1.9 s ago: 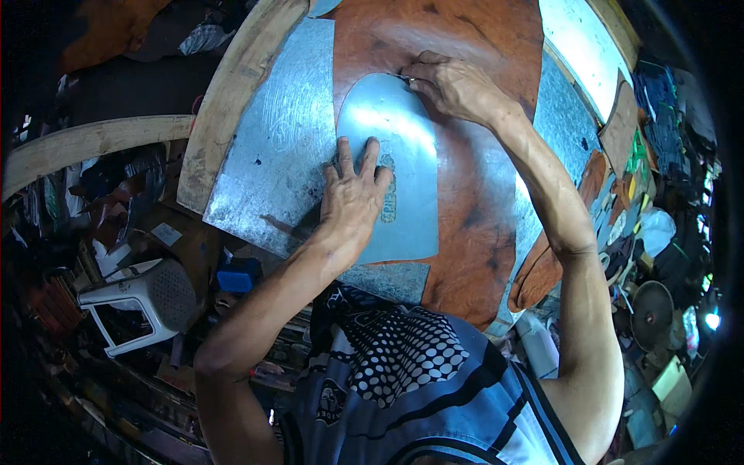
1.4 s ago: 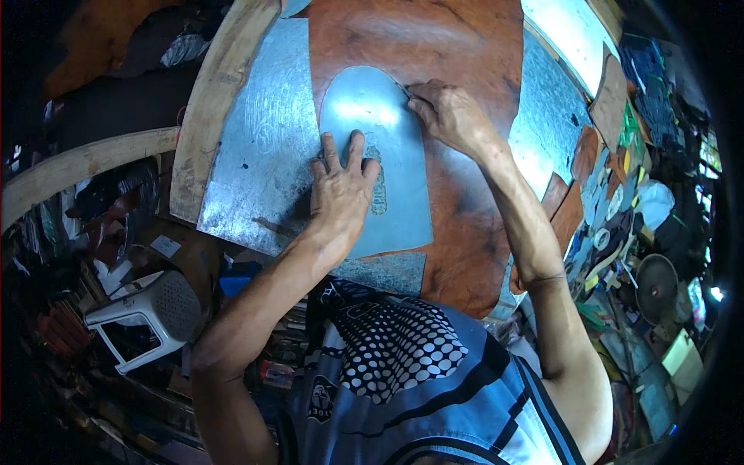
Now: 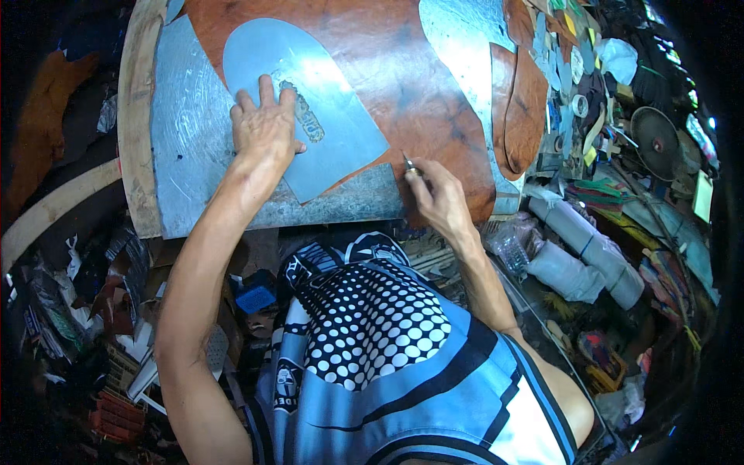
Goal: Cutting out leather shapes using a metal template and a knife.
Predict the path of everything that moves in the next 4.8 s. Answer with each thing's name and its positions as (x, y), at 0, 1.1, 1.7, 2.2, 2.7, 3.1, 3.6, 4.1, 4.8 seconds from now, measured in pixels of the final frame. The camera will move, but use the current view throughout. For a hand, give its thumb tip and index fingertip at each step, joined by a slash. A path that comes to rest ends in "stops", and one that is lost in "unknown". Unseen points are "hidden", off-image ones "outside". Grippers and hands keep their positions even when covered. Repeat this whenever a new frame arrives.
arch-shaped metal template: (302, 110) (302, 110) (302, 110) (302, 110) (302, 110) (302, 110) (254, 75) (247, 78) (359, 90)
small cutting knife: (412, 170) (258, 172) (302, 145) (330, 129) (331, 116) (353, 117) (327, 113) (319, 128) (413, 166)
left hand: (291, 146)/(283, 96) (252, 128)/(241, 70) (233, 142)/(216, 74) (227, 153)/(213, 85) (229, 149)/(220, 90) (270, 140)/(245, 111) (251, 111)/(229, 97) (240, 123)/(221, 106) (234, 111)/(222, 95)
right hand: (411, 179)/(412, 169) (287, 165)/(264, 161) (315, 144)/(306, 139) (339, 121)/(327, 121) (341, 108)/(329, 111) (343, 123)/(341, 108) (314, 119)/(323, 102) (299, 126)/(302, 126) (400, 139)/(403, 139)

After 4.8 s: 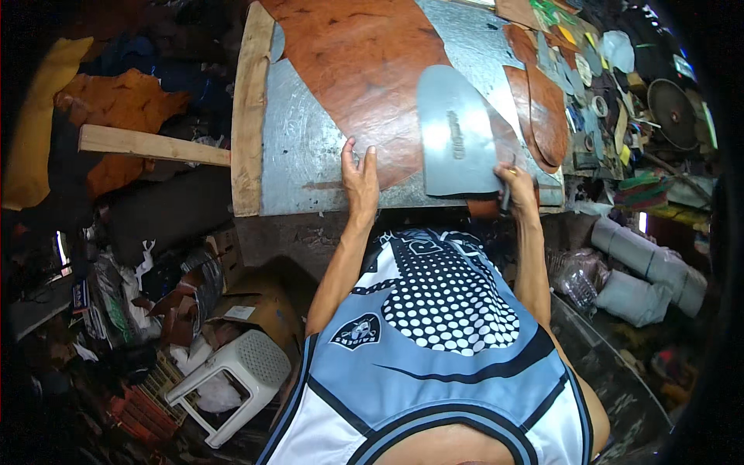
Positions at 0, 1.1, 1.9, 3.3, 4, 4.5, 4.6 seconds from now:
arch-shaped metal template: (456, 134) (482, 117) (507, 109) stops
small cutting knife: (508, 188) (486, 156) (540, 159) (561, 150) (511, 185) (521, 176) (512, 176)
arch-shaped brown leather piece: (378, 137) (358, 133) (534, 110) (539, 84) stops
arch-shaped brown leather piece: (548, 116) (548, 116) (548, 116) (565, 102) stops
left hand: (369, 150)/(351, 139) (276, 150)/(286, 137) (493, 115)/(493, 93) (490, 72)/(485, 60) (432, 134)/(422, 104) (485, 199)/(477, 166) (480, 202)/(475, 169)
right hand: (495, 167)/(495, 169) (468, 157)/(479, 126) (536, 159)/(539, 148) (555, 144)/(554, 141) (510, 183)/(517, 170) (514, 173)/(518, 166) (506, 172)/(512, 165)

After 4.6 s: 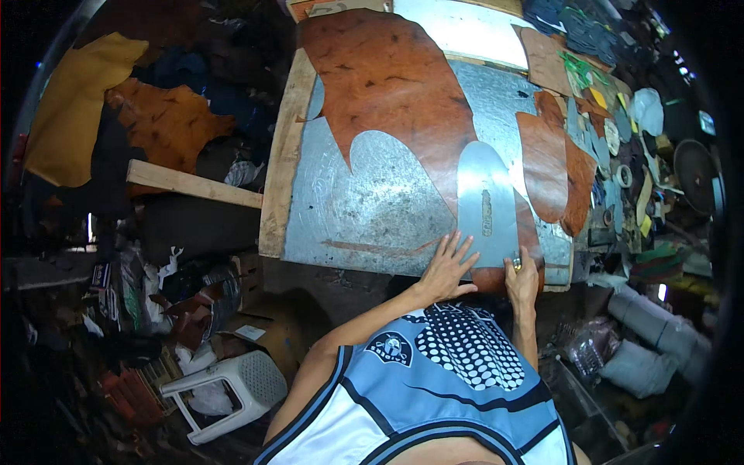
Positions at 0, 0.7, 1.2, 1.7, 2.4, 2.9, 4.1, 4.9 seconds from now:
arch-shaped metal template: (487, 207) (576, 193) (566, 185) stops
small cutting knife: (516, 262) (575, 258) (544, 300) (520, 304) (498, 255) (515, 215) (493, 259) (485, 242)
large brown leather hide: (409, 107) (409, 107) (445, 163) (442, 144) (426, 102) (434, 107) (444, 101) (437, 115)
left hand: (473, 288)/(474, 253) (468, 246)/(457, 218) (430, 179)/(432, 184) (430, 115)/(431, 108) (384, 27)/(363, 25) (385, 51)/(392, 68) (467, 188)/(464, 154) outside/(589, 458)
right hand: (509, 258)/(521, 248) (579, 232)/(578, 232) (538, 290)/(537, 290) (512, 295)/(513, 293) (491, 245)/(502, 239) (503, 207)/(515, 209) (491, 225)/(490, 227) (483, 208)/(481, 210)

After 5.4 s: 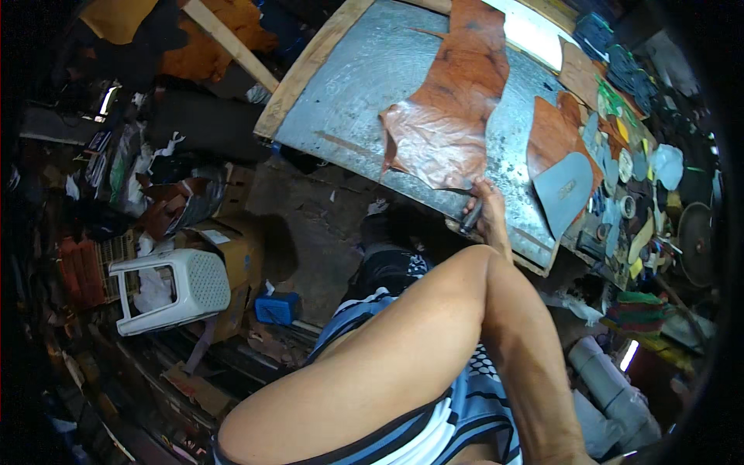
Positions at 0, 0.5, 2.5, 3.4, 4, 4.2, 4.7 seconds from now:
small cutting knife: (473, 214) (471, 213) (373, 172) (431, 276) (495, 307) (483, 225) (487, 191)
large brown leather hide: (463, 81) (458, 86) (431, 78) (443, 48) (459, 76) stops
small brown leather scrap: hidden hidden (362, 144) (433, 242) hidden hidden hidden
left hand: outside outside (387, 118)/(398, 118) (432, 181)/(446, 166) (445, 129)/(449, 98) (414, 146)/(416, 108) (382, 179)/(365, 142)
right hand: (479, 177)/(477, 180) (476, 177)/(476, 180) (372, 169)/(382, 159) (432, 269)/(436, 268) (486, 289)/(490, 290) (477, 215)/(488, 214) (475, 181)/(485, 173)

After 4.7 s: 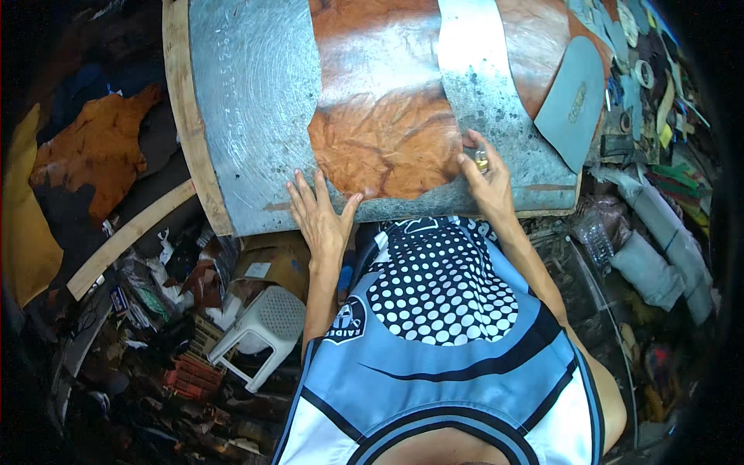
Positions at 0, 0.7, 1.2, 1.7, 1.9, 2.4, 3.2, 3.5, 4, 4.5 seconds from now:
small cutting knife: (481, 160) (468, 158) (484, 175) (555, 240) (548, 247) (558, 246) (534, 202) (539, 227) (535, 195) (540, 192)
large brown leather hide: (378, 58) outside (370, 14) (412, 57) (433, 58) (430, 50) (414, 50) (392, 62) (365, 41) (325, 28)
left hand: (357, 198)/(314, 171) (364, 194)/(321, 169) (323, 157)/(308, 139) (404, 146)/(401, 113) (425, 150)/(423, 109) (423, 118)/(413, 72) (266, 25)/(277, 28) (297, 37)/(305, 41) (337, 56)/(343, 66) (245, 51)/(227, 49)
right hand: (462, 156)/(470, 132) (451, 159)/(449, 158) (480, 142)/(479, 129) (541, 234)/(543, 230) (536, 237)/(537, 237) (551, 230)/(550, 229) (521, 196)/(527, 196) (528, 226)/(534, 224) (526, 189)/(540, 180) (528, 191)/(533, 193)

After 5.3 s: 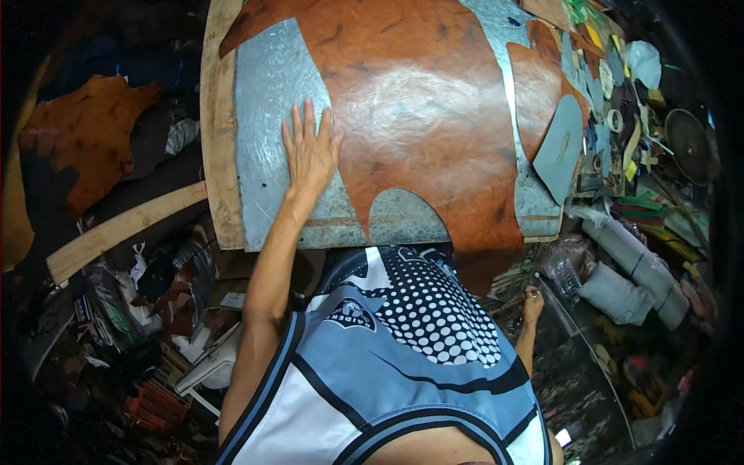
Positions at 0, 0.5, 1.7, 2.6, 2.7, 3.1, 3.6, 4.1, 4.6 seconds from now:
small cutting knife: (534, 293) (573, 229) (575, 197) (492, 205) (493, 207) (471, 202) (586, 145) (605, 103) (614, 139)
large brown leather hide: (413, 116) (417, 100) stops
left hand: (343, 134)/(331, 108) (458, 202)/(460, 166) (415, 120)/(394, 82) (350, 184)/(330, 152) (348, 178)/(333, 152) (315, 150)/(308, 135) (301, 164)/(285, 151) (294, 170)/(276, 165) (276, 170)/(261, 169)
right hand: (529, 292)/(529, 290) (567, 220)/(574, 219) (571, 191)/(570, 194) (482, 203)/(492, 196) (481, 202)/(492, 196) (466, 205)/(476, 197) (580, 143)/(579, 142) (600, 104)/(596, 107) (609, 141)/(610, 148)

